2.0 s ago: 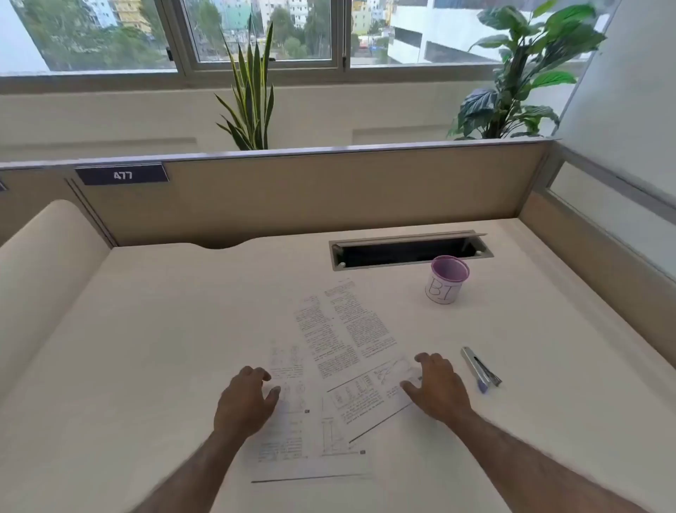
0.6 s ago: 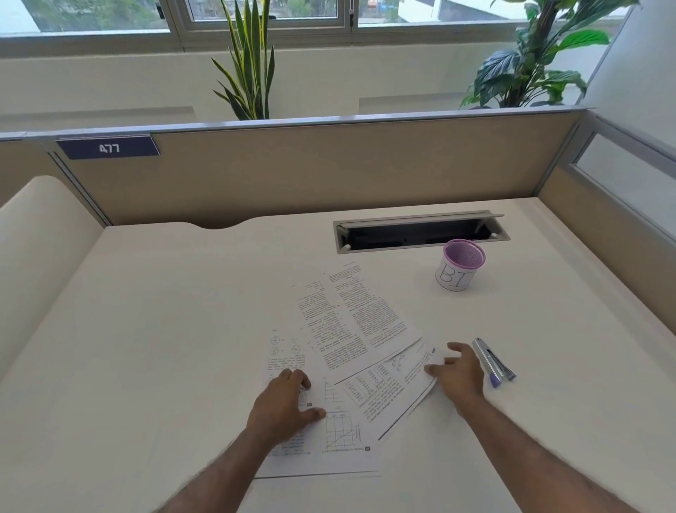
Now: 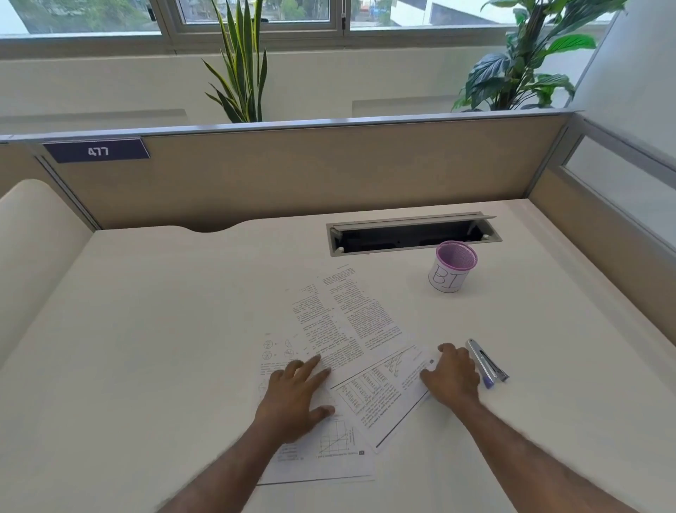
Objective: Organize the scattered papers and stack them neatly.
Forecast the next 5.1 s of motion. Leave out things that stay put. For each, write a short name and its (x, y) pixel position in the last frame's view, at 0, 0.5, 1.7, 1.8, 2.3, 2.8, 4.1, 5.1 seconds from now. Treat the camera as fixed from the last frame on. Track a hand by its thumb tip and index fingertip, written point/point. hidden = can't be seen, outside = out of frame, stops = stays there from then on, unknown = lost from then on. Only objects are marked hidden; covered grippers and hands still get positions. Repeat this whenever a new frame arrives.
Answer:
printed paper with two text columns: (341, 319) (339, 314) (329, 345) (324, 355) (268, 347) (263, 343) hidden hidden
printed paper with a data table: (378, 389) (378, 389) (378, 389) (378, 389) (367, 365) (380, 332) (289, 281) (277, 284)
left hand: (334, 403)/(327, 363) (339, 407)/(329, 363) (305, 307)/(302, 321) (287, 313)/(291, 324) (230, 315)/(237, 321) (222, 307)/(229, 310) (284, 262)/(298, 273) (246, 272)/(257, 267)
right hand: (424, 372)/(439, 354) (378, 349)/(410, 337) (360, 267)/(362, 256) (398, 267)/(400, 272) (401, 379)/(433, 356) (423, 317)/(430, 300) (310, 233)/(315, 220) (332, 375)/(372, 356)

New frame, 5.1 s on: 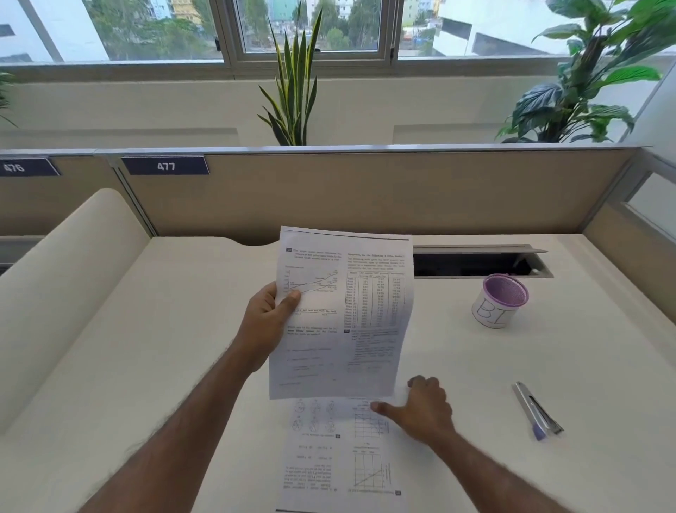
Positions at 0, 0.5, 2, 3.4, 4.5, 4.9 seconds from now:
printed paper with a data table: (342, 312) (342, 314) (301, 313) (321, 375) hidden hidden
printed paper with graphs and circles: (339, 450) (347, 444) (402, 295) (385, 323) (371, 374) (388, 311)
left hand: (296, 291)/(305, 286) (294, 294)/(302, 290) (288, 308)/(298, 306) (288, 333)/(298, 328) (325, 341)/(334, 336) (321, 306)/(321, 292)
right hand: (369, 403)/(410, 388) (369, 410)/(401, 392) (411, 331)/(428, 314) (439, 355)/(438, 356) (399, 365)/(419, 360) (415, 323)/(411, 309)

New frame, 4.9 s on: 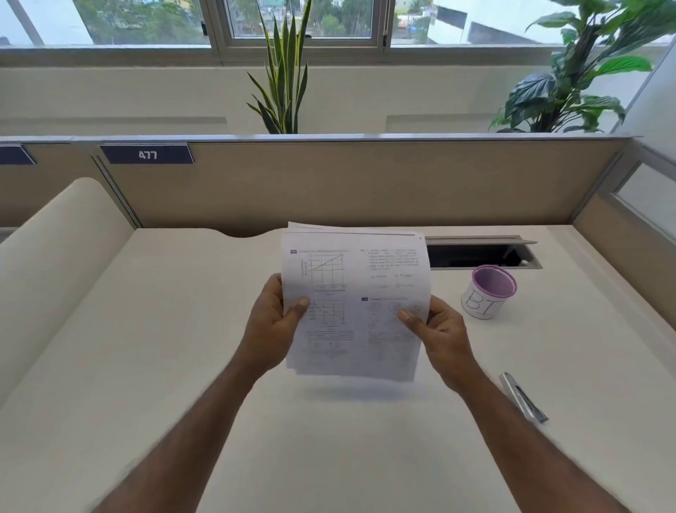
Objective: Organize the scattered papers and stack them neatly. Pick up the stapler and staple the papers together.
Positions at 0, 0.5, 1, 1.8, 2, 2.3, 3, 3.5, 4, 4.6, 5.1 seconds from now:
printed paper with graphs and circles: (355, 305) (366, 331) (344, 286) (374, 335) (368, 346) (370, 338) (368, 327) (375, 328) (379, 332) (392, 359) (380, 379)
left hand: (306, 299)/(306, 284) (308, 316)/(312, 316) (304, 321)/(299, 304) (302, 335)/(277, 300) (315, 339)/(293, 290) (304, 338)/(307, 316) (311, 347)/(308, 328) (265, 304)/(300, 306) (314, 310)/(327, 309) (343, 321)/(357, 327) (334, 324)/(345, 337)
right hand: (402, 315)/(397, 301) (408, 321)/(412, 318) (402, 338)/(402, 316) (404, 344)/(399, 334) (408, 340)/(399, 329) (426, 323)/(426, 317) (413, 343)/(423, 330) (430, 352)/(434, 334) (461, 384)/(443, 360) (435, 358)/(430, 350) (500, 399)/(533, 390)

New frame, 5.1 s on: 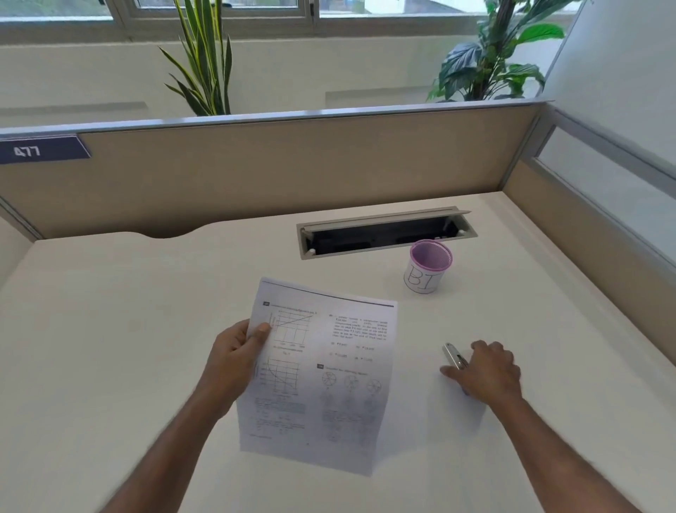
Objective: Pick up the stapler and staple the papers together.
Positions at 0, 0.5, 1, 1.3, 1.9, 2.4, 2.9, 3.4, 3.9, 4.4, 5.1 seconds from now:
printed paper with graphs and circles: (319, 376) (319, 373) (342, 406) (351, 411) (350, 414) (350, 411) (341, 411) (337, 406) (341, 412) (349, 415) (349, 416)
silver and blue stapler: (457, 360) (434, 302) (387, 280) (365, 282) (367, 283) (360, 281) (361, 282) (361, 292) (358, 287) stops
left hand: (265, 325)/(279, 336) (266, 321)/(280, 338) (293, 336)/(301, 355) (300, 338)/(312, 353) (299, 339)/(311, 354) (302, 338)/(314, 353) (301, 337)/(307, 357) (298, 334)/(305, 351) (302, 336)/(311, 348) (308, 337)/(317, 349) (308, 337)/(318, 352)
right hand: (444, 371)/(474, 357) (441, 306)/(420, 300) (392, 285)/(378, 270) (366, 288)/(357, 270) (370, 285)/(358, 267) (359, 280)/(351, 266) (358, 284)/(352, 270) (353, 301)/(354, 282) (352, 291)/(349, 275) (352, 286)/(351, 270) (354, 286)/(352, 273)

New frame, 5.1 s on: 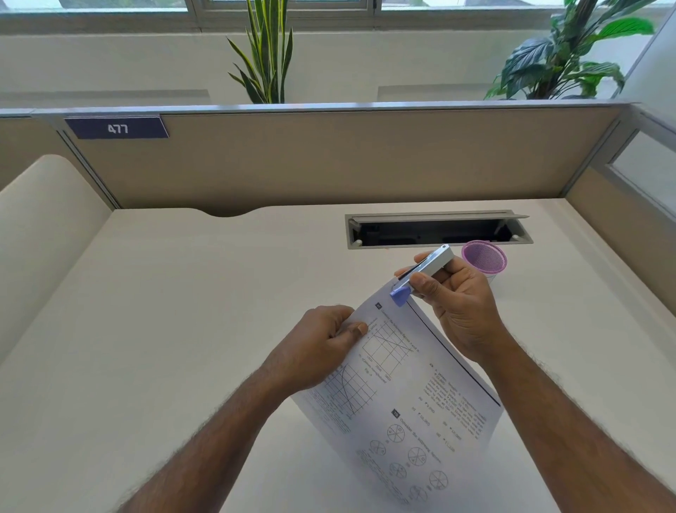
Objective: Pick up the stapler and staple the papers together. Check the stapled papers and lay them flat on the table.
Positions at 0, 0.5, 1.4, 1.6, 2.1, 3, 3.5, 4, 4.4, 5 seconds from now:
printed paper with graphs and circles: (398, 398) (398, 398) (370, 400) (358, 394) (365, 388) (377, 380) (374, 378) (376, 377) (382, 381) (371, 360)
silver and blue stapler: (421, 273) (419, 274) (411, 281) (410, 282) (410, 281) (461, 320) (474, 352) stops
left hand: (363, 318)/(371, 333) (362, 319)/(370, 333) (388, 307)/(384, 296) (390, 304)/(387, 293) (387, 303)/(382, 295) (361, 305)/(366, 325) (359, 304)/(365, 322) (357, 303)/(362, 322) (362, 305)/(368, 322) (382, 291)/(388, 281)
right hand: (420, 272)/(412, 261) (419, 272)/(411, 262) (410, 278)/(404, 269) (411, 278)/(405, 269) (410, 280)/(406, 271) (452, 317)/(465, 317) (476, 365)/(475, 358) (464, 296)/(467, 295) (375, 280)/(370, 288) (373, 273)/(378, 255)

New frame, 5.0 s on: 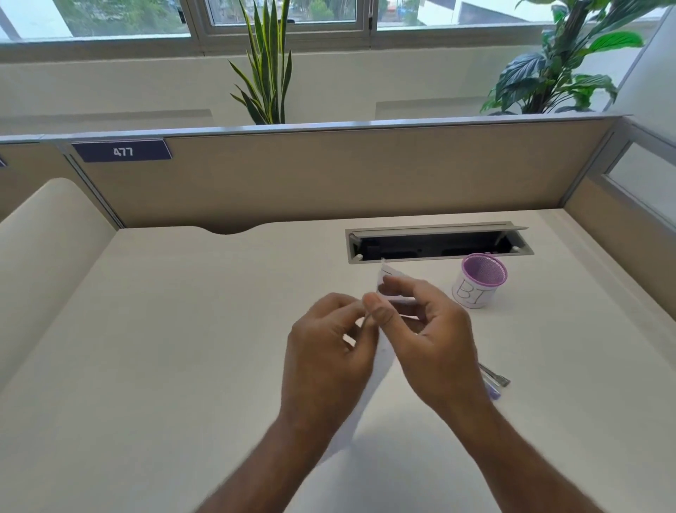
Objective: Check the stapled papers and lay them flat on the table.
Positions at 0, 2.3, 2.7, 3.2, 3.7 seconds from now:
printed paper with graphs and circles: (372, 381) (334, 311) (317, 308) (305, 287) (304, 267)
left hand: (381, 311)/(387, 301) (259, 283)/(301, 299) (268, 298)/(277, 293) (270, 279)/(264, 265) (296, 286)/(283, 269)
right hand: (371, 294)/(377, 275) (377, 273)/(373, 266) (357, 298)/(355, 297) (335, 295)/(348, 276) (314, 304)/(322, 287)

